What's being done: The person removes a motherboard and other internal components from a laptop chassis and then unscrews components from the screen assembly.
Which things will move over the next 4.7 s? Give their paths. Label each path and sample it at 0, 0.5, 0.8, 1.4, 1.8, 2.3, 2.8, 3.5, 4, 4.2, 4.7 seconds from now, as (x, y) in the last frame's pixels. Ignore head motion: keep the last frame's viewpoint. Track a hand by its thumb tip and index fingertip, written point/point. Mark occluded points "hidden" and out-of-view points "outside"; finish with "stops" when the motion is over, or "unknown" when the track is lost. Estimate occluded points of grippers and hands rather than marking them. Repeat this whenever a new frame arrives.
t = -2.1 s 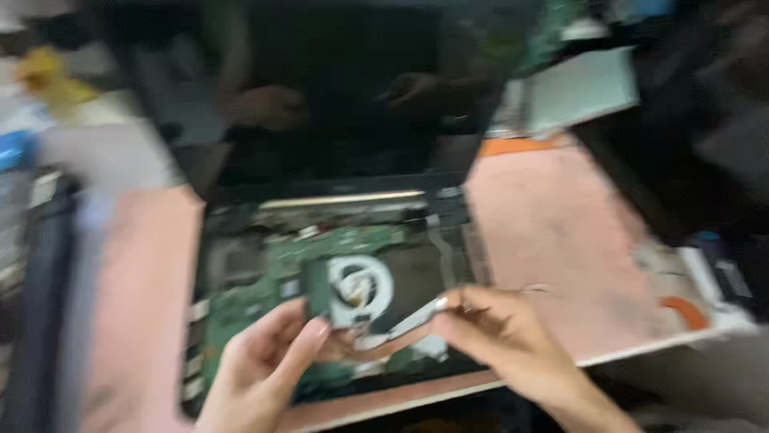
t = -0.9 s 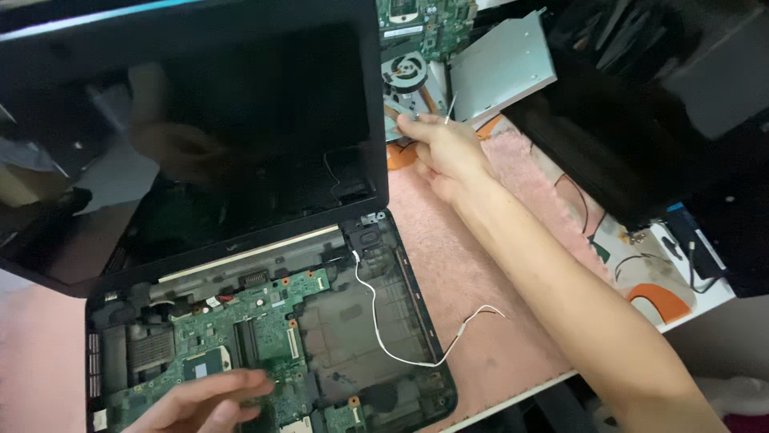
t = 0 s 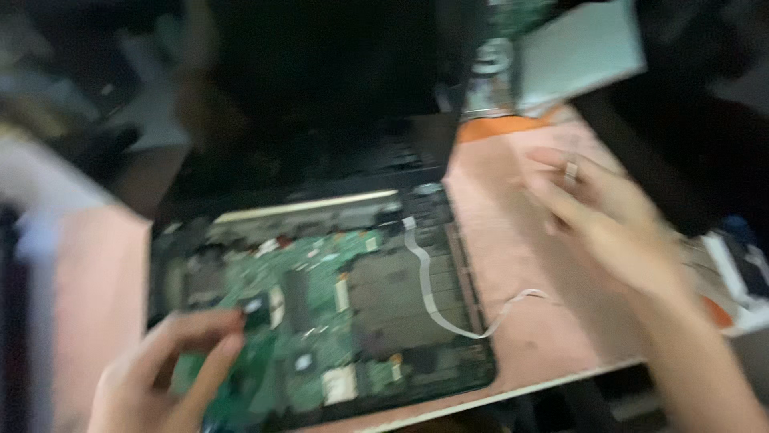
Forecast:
small metal screwdriver: (571, 172) (388, 275) (274, 314) (291, 285) (333, 311) (354, 321) (375, 338) (379, 354) (388, 340) (384, 340) (383, 347)
left hand: (235, 350)/(239, 330) (192, 361)/(168, 322) (194, 378)/(161, 325) (242, 347)/(229, 309) (239, 337)/(231, 308) (243, 327)/(228, 302) (214, 363)/(202, 311) (125, 402)/(107, 362) (135, 367)/(142, 332) (145, 363)/(154, 323) (156, 368)/(171, 333)
right hand: (536, 193)/(527, 165) (380, 304)/(372, 275) (274, 349)/(270, 324) (301, 305)/(283, 279) (342, 324)/(327, 310) (368, 335)/(350, 316) (377, 360)/(364, 339) (382, 371)/(374, 360) (391, 357)/(394, 355) (383, 354)/(385, 360) (382, 359)/(370, 355)

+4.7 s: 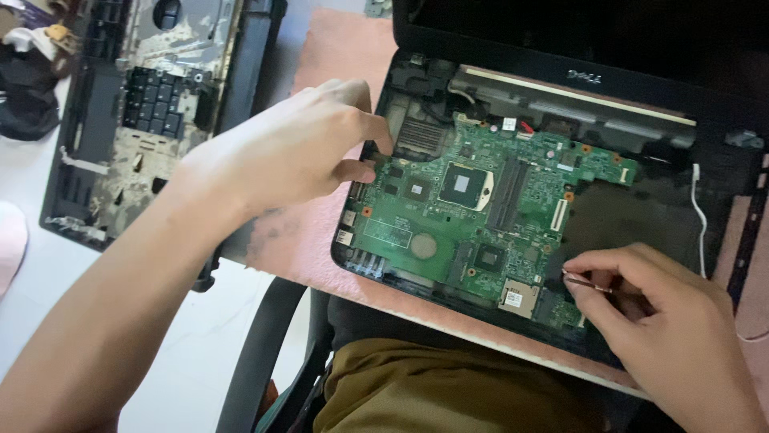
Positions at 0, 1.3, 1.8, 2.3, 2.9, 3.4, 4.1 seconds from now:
green laptop motherboard: (481, 210) (481, 210) (481, 210) (520, 211) (495, 205) (488, 200) (558, 278)
small metal screwdriver: (586, 281) (591, 294) (597, 281) (583, 265) (624, 242) (664, 219) outside
left hand: (367, 186)/(387, 161) (359, 182)/(411, 166) (450, 197)/(476, 143) (534, 237)/(545, 173) (501, 243)/(500, 151) (297, 196)/(358, 89) (302, 127)/(356, 83)
right hand: (578, 293)/(566, 282) (569, 299)/(566, 278) (577, 289)/(564, 253) (580, 277)/(572, 262) (592, 257)/(564, 260) (573, 229)/(568, 211) (667, 314)/(660, 275)

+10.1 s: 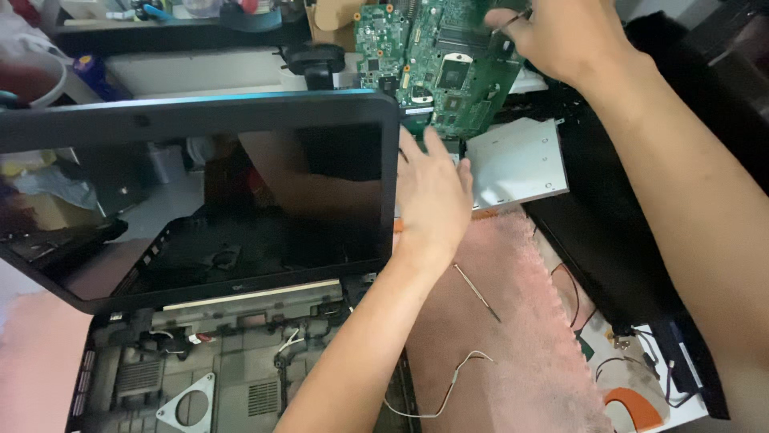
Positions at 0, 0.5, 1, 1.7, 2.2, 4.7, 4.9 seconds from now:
small metal screwdriver: hidden hidden hidden (399, 364) (394, 380) hidden (504, 114)
left hand: (465, 166)/(428, 137) (483, 249)/(484, 211) (236, 423)/(259, 396) outside (61, 351)/(22, 317) unknown

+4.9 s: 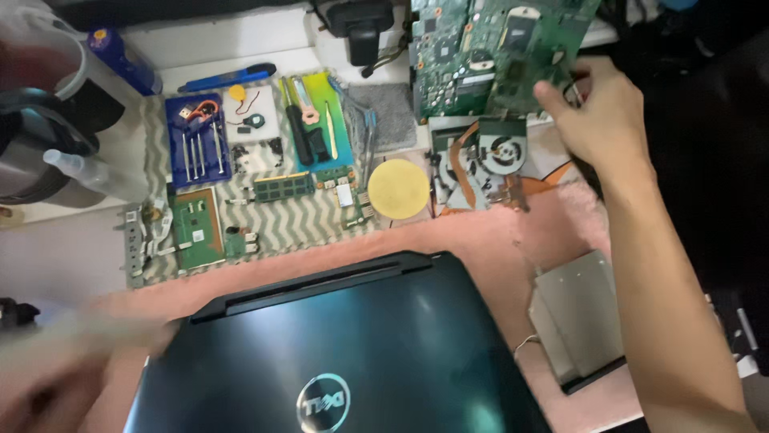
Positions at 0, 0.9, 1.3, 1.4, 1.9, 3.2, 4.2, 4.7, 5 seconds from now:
green laptop motherboard: (531, 46) (537, 33) outside (559, 5) (494, 38) (502, 54) (513, 65) (512, 64) (503, 63)
green laptop motherboard: (453, 58) (447, 49) (478, 36) (470, 32) (445, 4) (460, 1) (469, 17) (453, 22) (453, 22)
small metal screwdriver: (574, 91) outside hidden hidden hidden hidden (589, 59) (590, 55) (581, 56)
left hand: (113, 306)/(143, 285) (425, 56)/(417, 34) (434, 49)/(428, 31) (433, 55)/(423, 41) (407, 83)/(413, 34) (435, 71)/(424, 74) (449, 90)/(452, 61) (448, 92)/(446, 74) (438, 91)/(437, 70)
right hand: (541, 93)/(569, 77) outside/(625, 7) outside outside (527, 65)/(545, 68) (554, 81)/(555, 72) (559, 53)/(586, 39) (561, 52)/(570, 49) (549, 52)/(564, 49)

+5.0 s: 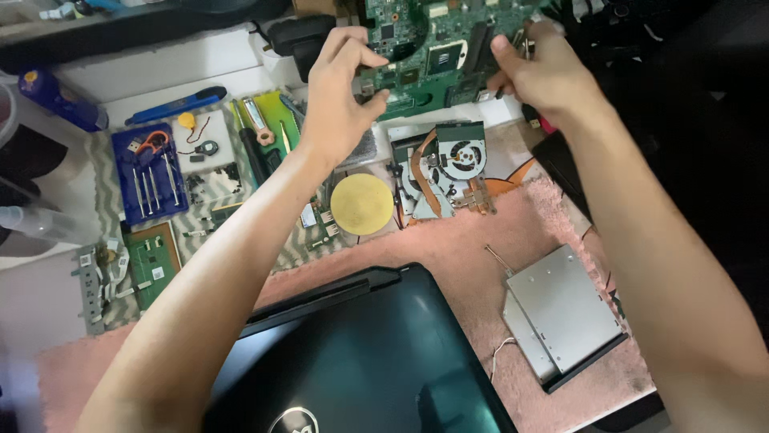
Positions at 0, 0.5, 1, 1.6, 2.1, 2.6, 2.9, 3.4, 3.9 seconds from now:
small metal screwdriver: (527, 48) hidden hidden hidden hidden (580, 155) (537, 108) (524, 92) (522, 92)
silver optical drive: (562, 315) (562, 315) (562, 315) (562, 315) (570, 306) (560, 174) (505, 125) (496, 134) (486, 139)
right hand: (495, 47)/(511, 42) (454, 229)/(505, 135) (441, 220)/(474, 120) (530, 345)/(580, 250) (533, 336)/(601, 282) (558, 172)/(548, 171) (506, 117)/(506, 129) (478, 134)/(504, 120) (467, 145)/(505, 112)

